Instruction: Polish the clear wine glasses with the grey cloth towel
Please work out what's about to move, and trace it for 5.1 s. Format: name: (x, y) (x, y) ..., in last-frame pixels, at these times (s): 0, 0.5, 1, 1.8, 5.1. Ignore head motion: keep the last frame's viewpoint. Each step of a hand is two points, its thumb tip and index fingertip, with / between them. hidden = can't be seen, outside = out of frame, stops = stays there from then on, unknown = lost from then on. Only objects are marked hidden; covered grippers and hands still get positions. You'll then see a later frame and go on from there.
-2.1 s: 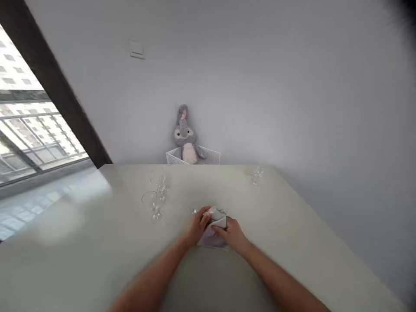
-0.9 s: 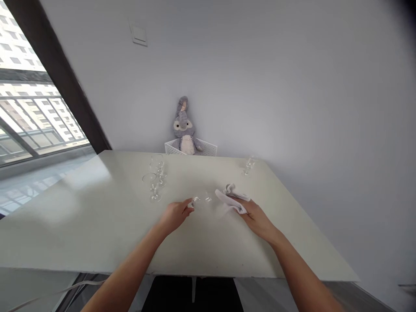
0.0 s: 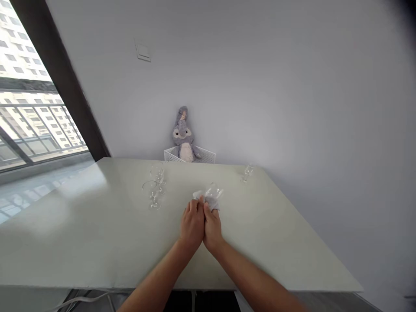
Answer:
grey cloth towel: (207, 200) (203, 203) (193, 228) (203, 234) (196, 233)
clear wine glass: (212, 194) (189, 198) (178, 193) (252, 180) hidden
left hand: (202, 209)/(203, 198) (193, 198)/(187, 192) (177, 188)/(171, 186) (199, 205)/(195, 194) outside
right hand: (207, 204)/(201, 205) (200, 214)/(196, 206) (203, 246)/(194, 230) (248, 188)/(247, 190) (194, 232)/(195, 238)

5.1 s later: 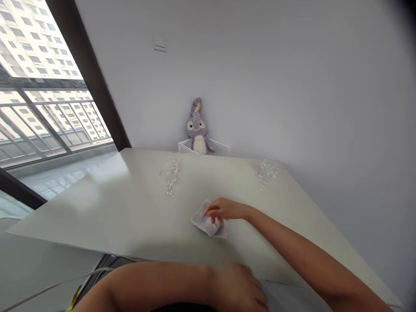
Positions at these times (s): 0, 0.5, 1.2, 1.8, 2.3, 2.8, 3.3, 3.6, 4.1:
grey cloth towel: (208, 221) (205, 216) (216, 168) (212, 188) (216, 190) (218, 191) (224, 189) (223, 192) (229, 172)
clear wine glass: (168, 179) (167, 181) (203, 170) (207, 186) (209, 190) (213, 188) (218, 186) (218, 190) (213, 182)
left hand: (254, 309)/(255, 310) (162, 188)/(168, 188) (198, 171)/(199, 165) (209, 186)/(211, 179) (212, 186)/(217, 185) unknown
right hand: (207, 219)/(208, 225) (199, 239)/(203, 225) (219, 169)/(214, 169) (212, 192)/(209, 190) (216, 198)/(212, 197) (221, 193)/(217, 194) (222, 191)/(220, 193) (224, 198)/(221, 197) (224, 195)/(219, 185)

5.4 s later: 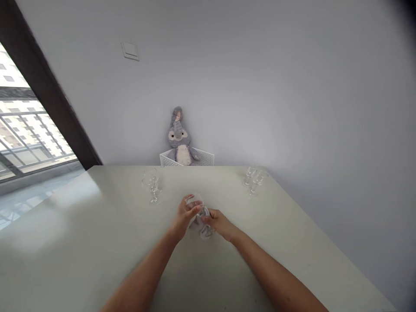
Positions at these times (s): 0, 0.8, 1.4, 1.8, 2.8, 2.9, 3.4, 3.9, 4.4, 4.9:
grey cloth towel: (204, 222) (187, 235) (187, 235) (187, 235) (200, 211) (204, 209) (200, 216) (205, 215) (211, 214) (219, 198)
clear wine glass: (196, 207) (194, 211) (266, 191) (266, 188) hidden hidden hidden hidden hidden hidden
clear wine glass: (152, 189) (152, 189) (152, 189) (152, 189) (173, 187) (182, 190) (195, 208) (198, 209) (205, 208) (199, 201)
left hand: (199, 207)/(194, 196) (199, 215)/(180, 199) (206, 216)/(196, 198) (166, 196)/(163, 192) (166, 188)/(169, 184) (177, 192)/(177, 185) (200, 215)/(200, 199) (200, 213)/(202, 201) (195, 211)/(198, 202) (188, 207)/(187, 205)
right hand: (201, 219)/(198, 220) (200, 216)/(200, 208) (260, 198)/(259, 203) (262, 200)/(263, 200) (209, 191)/(207, 192) (208, 191)/(205, 190) (204, 212)/(200, 211) (210, 211)/(206, 215) (210, 212)/(208, 212) (224, 202)/(220, 196)

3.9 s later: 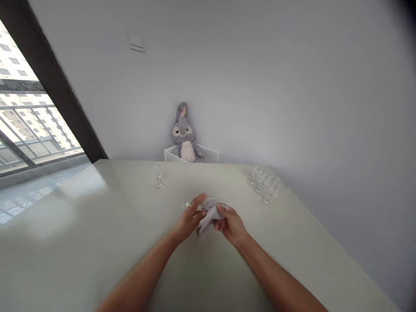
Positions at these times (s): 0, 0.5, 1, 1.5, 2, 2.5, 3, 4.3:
grey cloth towel: (211, 215) (217, 214) (226, 197) (203, 200) (193, 199) (198, 211) (195, 202) (211, 238)
clear wine glass: (202, 207) (210, 207) (203, 198) (202, 200) (193, 188) (198, 189) (180, 198) (196, 206)
left hand: (204, 211)/(206, 199) (199, 209)/(202, 200) (191, 204)/(191, 202) (195, 209)/(197, 212) (193, 205)/(194, 196) (193, 200)/(191, 195) (183, 195)/(181, 192) (197, 208)/(195, 195)
right hand: (215, 209)/(209, 213) (214, 210)/(212, 210) (229, 201)/(225, 195) (208, 198)/(203, 198) (192, 201)/(194, 195) (200, 199)/(202, 205) (190, 224)/(188, 211) (211, 221)/(208, 220)

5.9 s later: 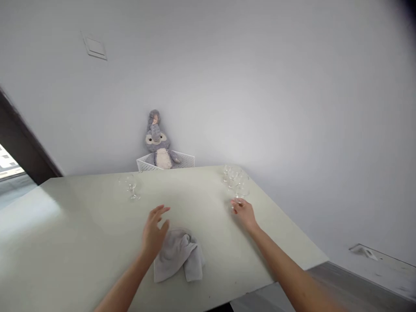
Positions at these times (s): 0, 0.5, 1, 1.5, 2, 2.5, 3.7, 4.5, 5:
grey cloth towel: (179, 256) (179, 256) (166, 255) (186, 220) (166, 210) (181, 205) (183, 214) (185, 224) (194, 217)
clear wine glass: (132, 187) (132, 187) (131, 193) (134, 184) (157, 199) (159, 200) (174, 205) (177, 209) (186, 208)
left hand: (167, 221)/(170, 209) (148, 225)/(146, 215) (124, 201)/(128, 201) (126, 184)/(134, 184) (162, 201)/(156, 192) (162, 200)/(156, 194) (178, 211)/(179, 198) (181, 212)/(179, 197) (180, 214)/(181, 206)

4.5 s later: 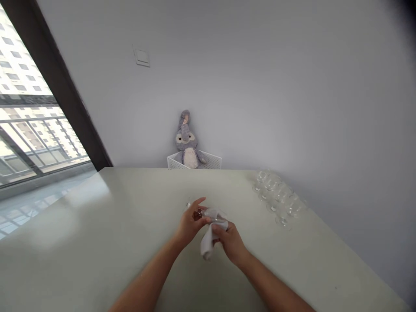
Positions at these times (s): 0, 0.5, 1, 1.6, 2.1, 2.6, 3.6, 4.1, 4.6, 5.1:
grey cloth towel: (212, 232) (221, 226) (213, 206) (212, 207) (208, 238) (228, 208) (199, 232) (214, 234) (217, 234) (210, 232)
clear wine glass: (204, 214) (214, 215) (204, 208) (220, 202) (203, 213) (197, 208) (185, 199) (266, 216) (315, 231) (315, 236)
left hand: (208, 218)/(206, 201) (206, 220)/(208, 211) (194, 212)/(195, 213) (205, 219)/(211, 215) (202, 215)/(208, 207) (196, 203)/(194, 200) (192, 205)/(184, 189) (222, 250)/(219, 211) (218, 242)/(220, 217) (193, 243)/(203, 236)
right hand: (214, 224)/(206, 223) (222, 216)/(218, 220) (214, 228)/(210, 211) (215, 212)/(211, 206) (209, 231)/(206, 232) (218, 220)/(216, 208) (207, 231)/(206, 232) (247, 218)/(243, 217) (295, 234)/(297, 243) (234, 263)/(235, 247)

